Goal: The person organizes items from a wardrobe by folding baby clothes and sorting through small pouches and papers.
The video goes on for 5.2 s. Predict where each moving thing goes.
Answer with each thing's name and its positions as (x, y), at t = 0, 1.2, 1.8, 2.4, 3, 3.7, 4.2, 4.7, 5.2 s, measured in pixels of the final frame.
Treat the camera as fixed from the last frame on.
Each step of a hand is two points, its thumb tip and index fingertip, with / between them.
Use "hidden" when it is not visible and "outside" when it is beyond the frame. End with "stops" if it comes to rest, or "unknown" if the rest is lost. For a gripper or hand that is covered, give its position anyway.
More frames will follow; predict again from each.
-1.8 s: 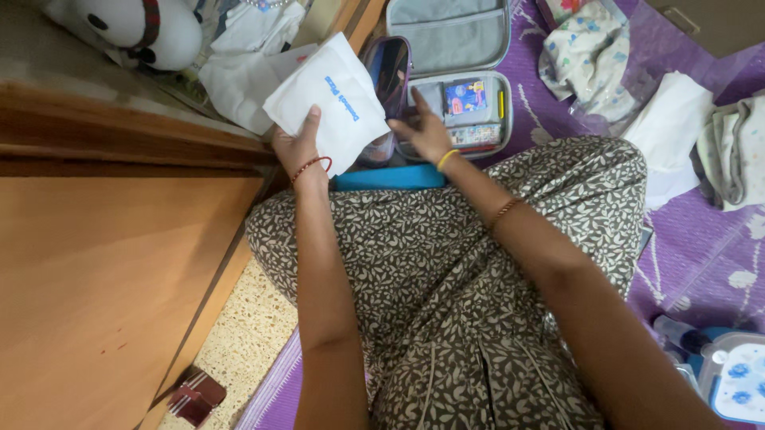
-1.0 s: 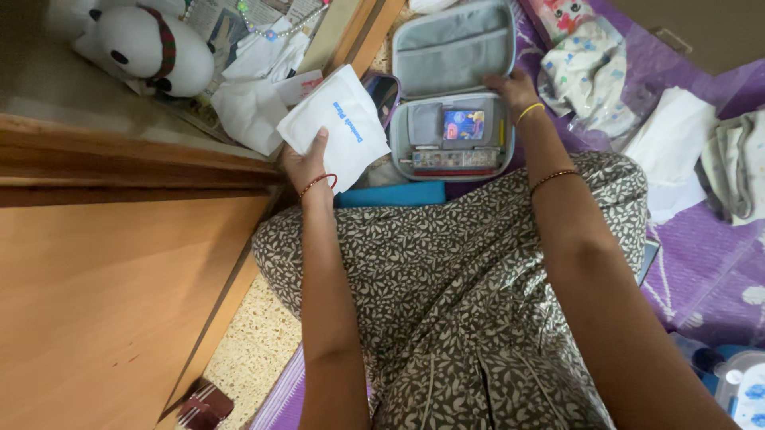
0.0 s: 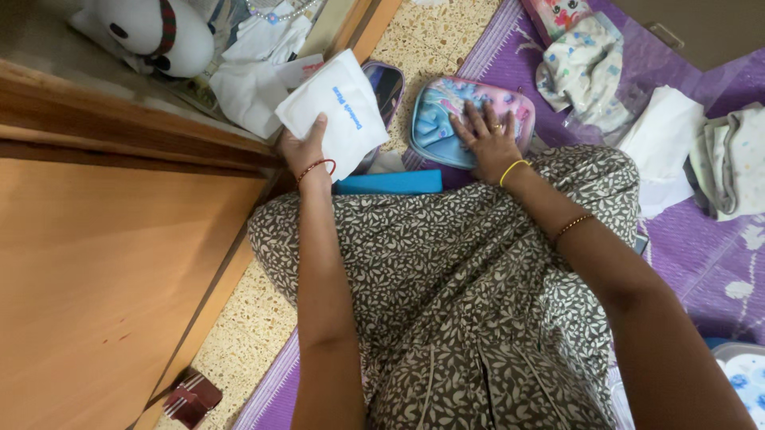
stack of white Domino's napkins: (333, 112) (322, 109) (327, 101) (342, 107) (486, 111) (433, 129) (432, 138) (444, 126) (450, 129)
pink and blue cartoon pencil case: (471, 124) (465, 113) (465, 113) (465, 113) (466, 118) (467, 121) (460, 125) (449, 133) (449, 133)
bright blue plastic case: (388, 183) (491, 34) (471, 46) (474, 33) stops
white Domino's napkin: (386, 164) (386, 164) (386, 164) (426, 140) (488, 117) (559, 91) stops
left hand: (324, 117)/(310, 105) (310, 113)/(297, 103) (316, 110)/(301, 100) (331, 111)/(319, 102) (464, 106)/(462, 96) (419, 121)/(403, 110) (417, 128)/(397, 120) (433, 123)/(420, 109) (455, 132)/(444, 101)
right hand: (474, 172)/(452, 114) (498, 51)/(484, 49) (459, 77)/(483, 52) (439, 139)/(444, 127) (528, 94)/(535, 74) (485, 137)/(521, 87) (487, 131)/(503, 80) (458, 132)/(451, 95) (436, 147)/(437, 108)

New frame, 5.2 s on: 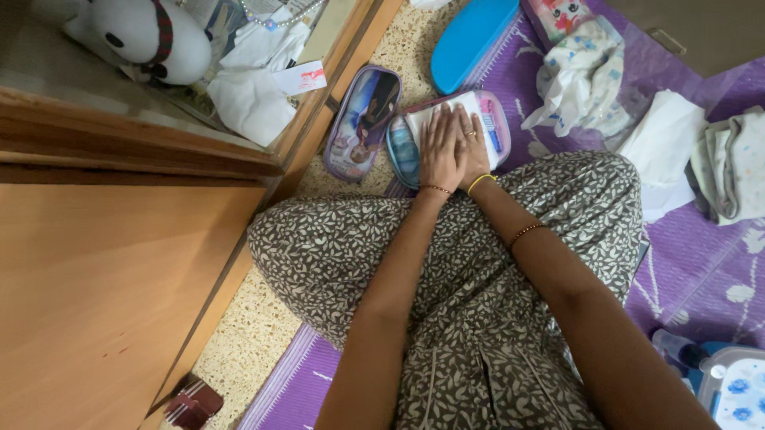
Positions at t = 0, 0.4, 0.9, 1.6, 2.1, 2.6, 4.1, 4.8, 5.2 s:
white Domino's napkin: (559, 102) (559, 102) (559, 102) (559, 102) (562, 88) (475, 114) (450, 141) stops
left hand: (457, 140)/(445, 109) (445, 145)/(437, 117) (438, 144)/(407, 117) (453, 150)/(440, 117) (438, 147)/(439, 129) (480, 129)/(468, 104) (437, 154)/(426, 126) (439, 160)/(425, 126) (463, 156)/(443, 119)
right hand: (437, 155)/(438, 116) (448, 142)/(449, 111) (466, 125)/(485, 92) (470, 122)/(480, 96) (536, 102)/(556, 83) (489, 120)/(499, 88) (466, 146)/(462, 104) stops

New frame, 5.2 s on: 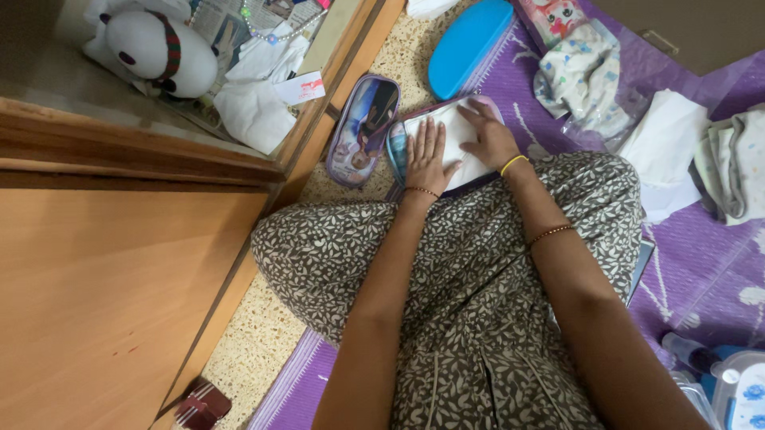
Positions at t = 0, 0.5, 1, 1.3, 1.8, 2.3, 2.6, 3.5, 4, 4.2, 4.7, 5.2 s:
white Domino's napkin: (449, 143) (450, 146) (450, 146) (450, 146) (449, 150) (450, 151) (451, 153) (454, 157) (440, 161) stops
left hand: (460, 161)/(440, 126) (448, 153)/(437, 124) (433, 160)/(433, 144) (438, 195)/(440, 179) (443, 181)/(437, 175) (435, 180)/(440, 174) (444, 167)/(438, 163) (438, 151)/(434, 147) (449, 193)/(427, 139) (444, 202)/(412, 138) (436, 200)/(404, 138) (433, 178)/(409, 131)
right hand: (465, 151)/(460, 107) (447, 153)/(442, 120) (447, 148)/(452, 115) (446, 148)/(452, 115) (447, 149)/(453, 116) (448, 149)/(453, 116) (447, 150)/(453, 117) (449, 149)/(453, 116) (445, 149)/(451, 115) (440, 158)/(456, 109) (449, 201)/(429, 140) (450, 205)/(426, 144)

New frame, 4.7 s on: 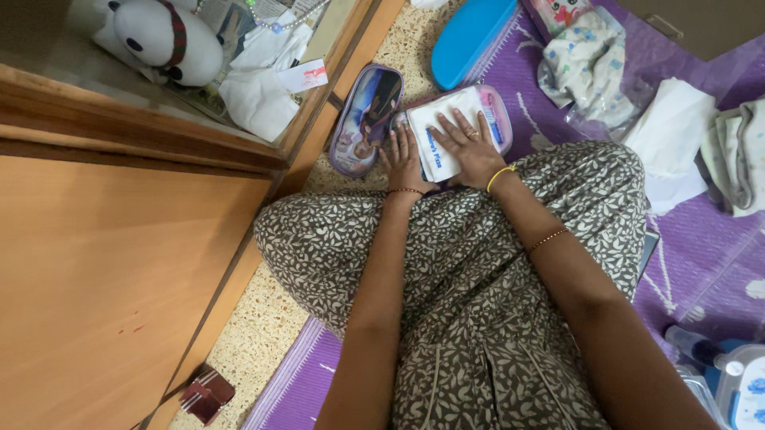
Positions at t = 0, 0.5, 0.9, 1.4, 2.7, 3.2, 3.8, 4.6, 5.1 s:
white Domino's napkin: (258, 103) (258, 103) (258, 103) (258, 103) (243, 92) (434, 144) (427, 153) (442, 152) (428, 149)
left hand: (438, 189)/(406, 127) (435, 167)/(410, 120) (446, 157)/(422, 120) (452, 174)/(421, 118) (276, 111)/(256, 89) (413, 124)/(414, 118) (401, 157)/(399, 138) (411, 157)/(405, 146) (408, 145)/(409, 141)
right hand: (451, 189)/(430, 127) (452, 192)/(427, 132) (445, 152)/(434, 125) (435, 142)/(444, 102) (448, 136)/(460, 102) (448, 135)/(436, 125) (446, 158)/(439, 128) (449, 148)/(452, 113) (443, 155)/(452, 104)

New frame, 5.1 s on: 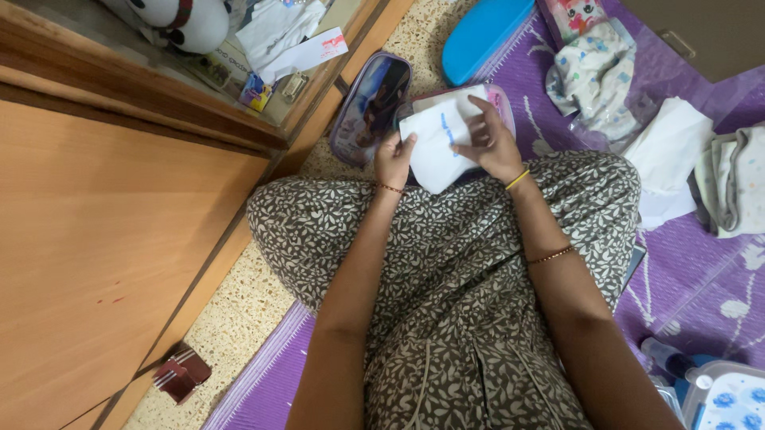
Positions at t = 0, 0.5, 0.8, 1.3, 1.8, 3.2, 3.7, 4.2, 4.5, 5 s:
white Domino's napkin: (439, 145) (467, 157) (456, 144) (445, 152) (448, 151) (458, 120) (454, 137) stops
left hand: (419, 138)/(420, 134) (454, 165)/(445, 159) (419, 136)/(417, 141) (413, 133)/(410, 136) (418, 135)/(422, 139) (463, 132)/(459, 101) (471, 143)/(456, 106) (468, 162)/(443, 104) (454, 179)/(441, 108) (447, 182)/(441, 108)
right hand: (454, 151)/(469, 101) (473, 131)/(477, 124) (494, 114)/(497, 99) (480, 128)/(476, 119) (461, 155)/(454, 128) (471, 134)/(479, 96) (465, 127)/(473, 94) (459, 134)/(473, 99) (471, 135)/(500, 95) (448, 150)/(452, 115)

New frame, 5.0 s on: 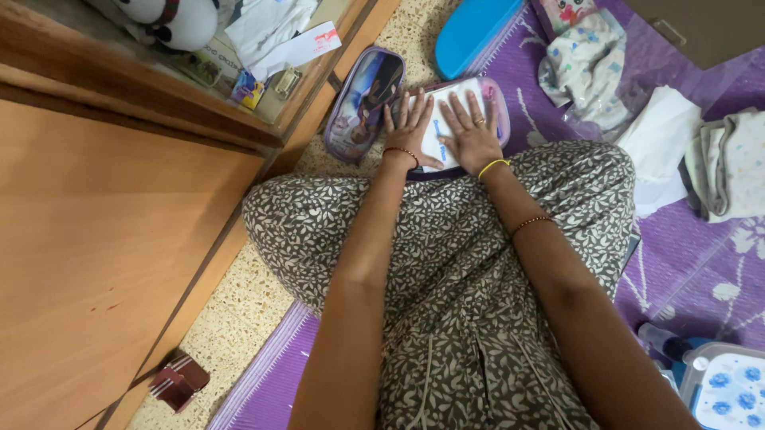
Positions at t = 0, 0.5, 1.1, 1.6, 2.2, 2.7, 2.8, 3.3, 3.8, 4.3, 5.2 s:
bunch of crumpled white napkins: (269, 26) (269, 26) (269, 26) (269, 26) (277, 17) (241, 8) outside (403, 97) (430, 123) (429, 111) (452, 100)
left hand: (439, 171)/(430, 97) (432, 175)/(428, 96) (432, 174)/(429, 98) (434, 172)/(429, 97) (262, 35)/(230, 23) (229, 6)/(199, 10) outside (388, 92)/(383, 83) (416, 111)/(422, 129) (401, 89)/(390, 104) (431, 111)/(428, 118)
right hand: (439, 139)/(442, 104) (472, 157)/(486, 92) (433, 132)/(436, 97) (442, 116)/(464, 81) (442, 119)/(465, 84) (443, 118)/(465, 83) (442, 118)/(465, 82) (458, 103)/(462, 79) (439, 123)/(442, 109) (464, 104)/(454, 102) (474, 98)/(465, 86)

